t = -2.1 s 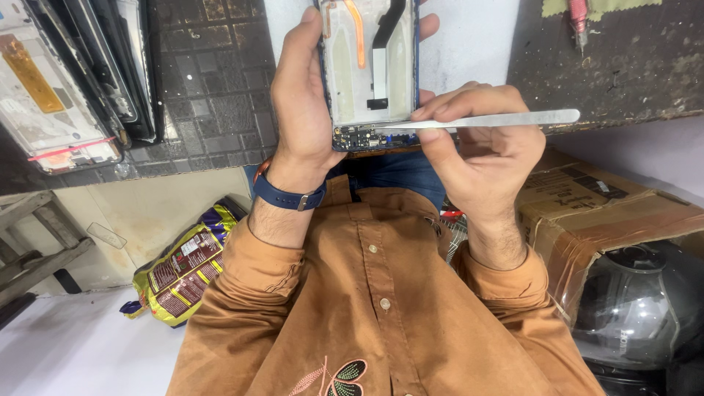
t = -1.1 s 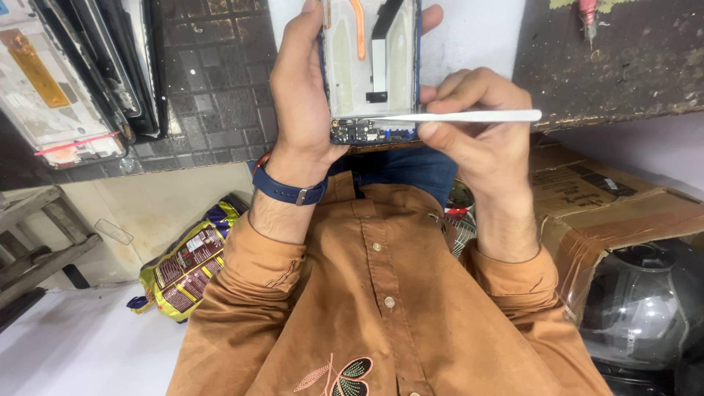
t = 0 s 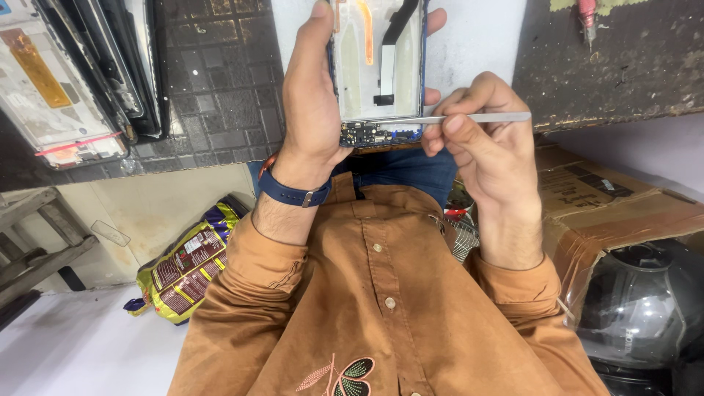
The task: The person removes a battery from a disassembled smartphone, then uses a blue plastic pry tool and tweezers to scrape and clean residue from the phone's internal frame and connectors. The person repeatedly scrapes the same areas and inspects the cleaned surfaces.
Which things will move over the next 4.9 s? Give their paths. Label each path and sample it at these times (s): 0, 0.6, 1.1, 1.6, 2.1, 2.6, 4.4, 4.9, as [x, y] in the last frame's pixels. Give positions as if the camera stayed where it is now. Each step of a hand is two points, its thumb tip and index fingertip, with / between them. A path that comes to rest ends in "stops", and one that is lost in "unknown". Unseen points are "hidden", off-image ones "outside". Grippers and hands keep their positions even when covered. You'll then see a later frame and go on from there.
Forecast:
blue-edged smartphone frame: [378, 42] [383, 48] [385, 50] [384, 52] [392, 55] [389, 51] [385, 34] [388, 37]
metal tweezers: [442, 120] [444, 122] [447, 128] [441, 122] [440, 131] [446, 125] [646, 11] [646, 11]
left hand: [314, 11]/outside [319, 9]/outside [320, 9]/outside [322, 8]/[413, 5] [333, 6]/[420, 9] [324, 7]/[416, 12] [320, 6]/outside [324, 10]/outside
right hand: [454, 118]/[462, 116] [453, 121]/[464, 125] [448, 124]/[461, 128] [443, 115]/[449, 118] [438, 132]/[447, 129] [453, 119]/[458, 121] [703, 49]/outside [577, 116]/[603, 111]

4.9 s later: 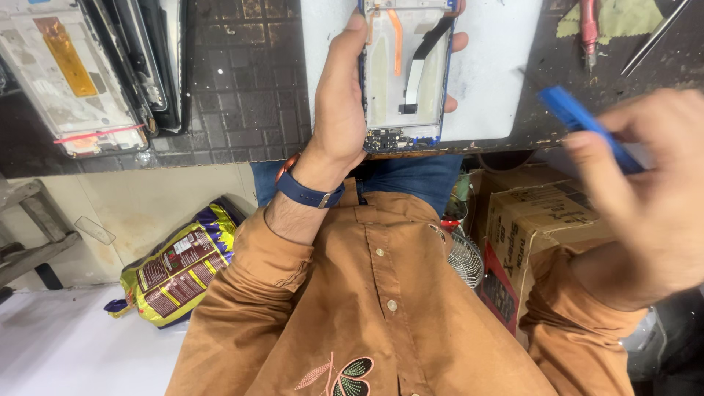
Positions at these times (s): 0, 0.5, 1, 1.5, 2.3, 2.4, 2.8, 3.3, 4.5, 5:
blue-edged smartphone frame: [408, 49] [406, 47] [377, 50] [371, 51] [310, 69] [309, 71] [294, 83] [284, 100] [288, 114] [294, 112]
blue pry tool: [588, 129] [458, 149] [432, 189] [428, 186] [429, 192] [430, 193] [425, 189] [421, 189] [424, 171] [432, 169]
left hand: [352, 21]/[427, 4] [346, 20]/[422, 7] [326, 52]/[384, 14] [329, 64]/[366, 8] [283, 126]/[337, 44] [286, 132]/[328, 47] [299, 132]/[295, 41] [304, 141]/[279, 48] [332, 148]/[275, 65] [338, 145]/[276, 70]
right hand: [578, 130]/[602, 127] [454, 154]/[454, 129] [425, 193]/[422, 167] [423, 194]/[419, 165] [423, 206]/[408, 173] [424, 210]/[409, 174] [418, 201]/[405, 167] [413, 194]/[404, 165] [419, 183]/[412, 157] [427, 185]/[417, 147]

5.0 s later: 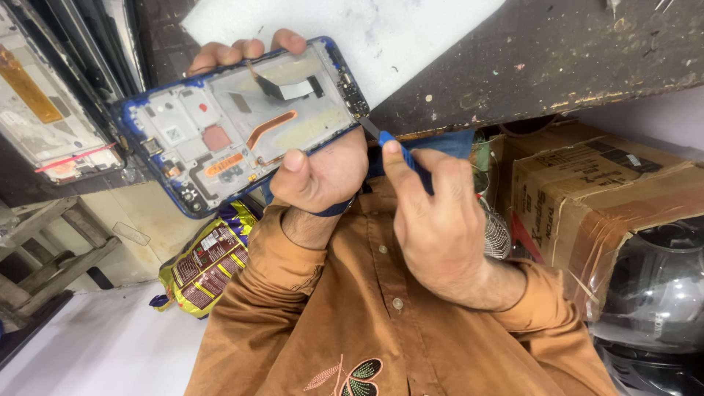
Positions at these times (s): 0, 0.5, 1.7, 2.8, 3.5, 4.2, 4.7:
blue-edged smartphone frame: [244, 123] [249, 123] [254, 127] [352, 45] [360, 43] stops
blue pry tool: [411, 163] [409, 160] [410, 150] [465, 107] [452, 116] [456, 130] [453, 127]
left hand: [293, 154]/[223, 78] [303, 156]/[222, 71] [303, 150]/[229, 83] [266, 7]/outside outside [282, 2]/outside [277, 3]/outside
right hand: [410, 180]/[390, 141] [409, 171]/[392, 142] [401, 147]/[390, 123] [449, 123]/[410, 118] [441, 130]/[392, 127] [432, 142]/[395, 119] [422, 138]/[397, 117]

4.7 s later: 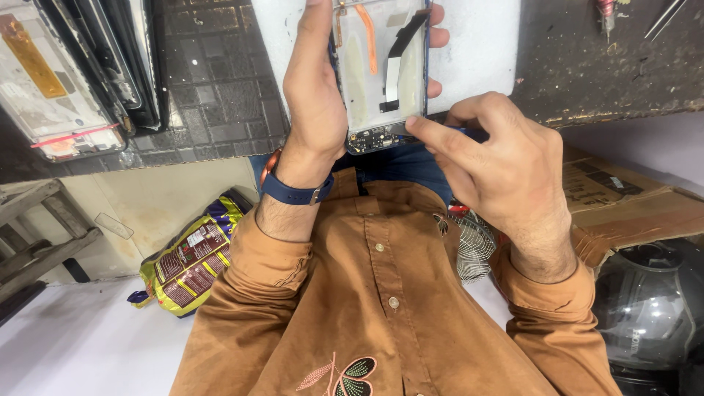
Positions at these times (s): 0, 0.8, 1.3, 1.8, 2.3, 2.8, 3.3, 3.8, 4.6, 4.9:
blue-edged smartphone frame: [380, 45] [379, 46] [374, 45] [375, 45] [377, 47] [377, 48] [375, 48] [373, 24] stops
blue pry tool: [468, 135] [474, 125] [464, 144] [464, 144] [456, 140] [446, 139] stops
left hand: [307, 1]/[407, 1] outside [299, 6]/outside [298, 7]/outside [300, 11]/[395, 5] [307, 11]/[395, 5] [300, 6]/[397, 1] outside stops
right hand: [435, 144]/[415, 121] [443, 131]/[418, 115] [431, 145]/[424, 118] [425, 143]/[420, 120] [417, 139]/[406, 112] [415, 137]/[399, 118] [411, 140]/[399, 118] [416, 140]/[404, 118] [413, 137]/[402, 116] [412, 132]/[399, 114]

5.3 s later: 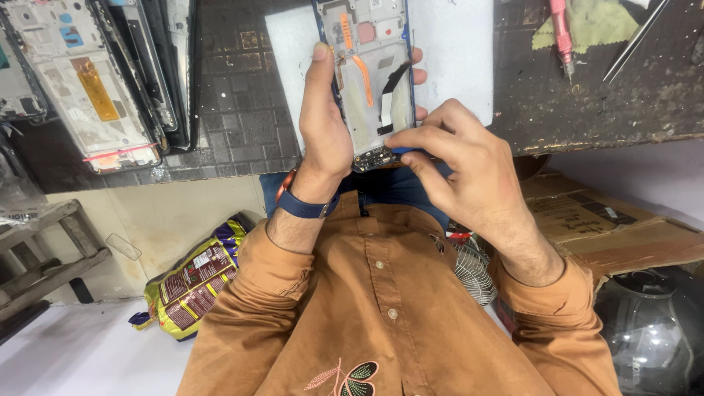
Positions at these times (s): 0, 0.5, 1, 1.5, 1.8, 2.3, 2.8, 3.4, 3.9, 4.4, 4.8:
metal tweezers: [637, 40] [637, 40] [637, 40] [637, 40] [637, 40] [637, 40] hidden hidden [532, 116] [452, 143] [450, 148]
blue pry tool: [438, 161] [432, 157] [438, 152] [436, 148] [439, 140] [495, 117] outside outside outside outside hidden
left hand: [311, 53]/[381, 21] [310, 49]/[379, 23] [310, 52]/[376, 21] [312, 53]/[380, 30] [313, 53]/[385, 35] [310, 51]/[380, 32] [310, 45]/[386, 18] [310, 49]/[385, 23] [314, 45]/[389, 30] [313, 46]/[388, 25] [315, 46]/[394, 34]
right hand: [405, 157]/[392, 139] [412, 161]/[401, 141] [409, 157]/[399, 141] [397, 156]/[395, 142] [397, 152]/[394, 141] [454, 125]/[456, 109] [665, 20]/outside outside [546, 117]/[559, 96] [449, 144]/[475, 139] [444, 151]/[474, 140]

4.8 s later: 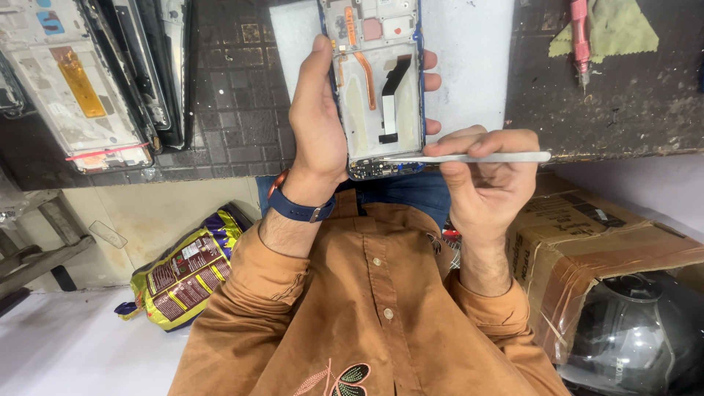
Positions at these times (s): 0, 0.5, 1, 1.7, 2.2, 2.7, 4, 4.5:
metal tweezers: [458, 158] [444, 148] [434, 150] [435, 157] [433, 162] [440, 158] [466, 158] [452, 179]
left hand: [316, 41]/[402, 31] [312, 36]/[399, 26] [309, 38]/[397, 32] [314, 44]/[401, 38] [322, 49]/[407, 39] [318, 44]/[403, 37] [314, 63]/[397, 43] [321, 69]/[404, 51]
right hand: [450, 159]/[481, 148] [448, 152]/[470, 136] [444, 147]/[452, 145] [438, 156]/[447, 156] [428, 161]/[436, 162] [435, 159]/[440, 151] [410, 163]/[426, 156] [403, 161]/[422, 155]

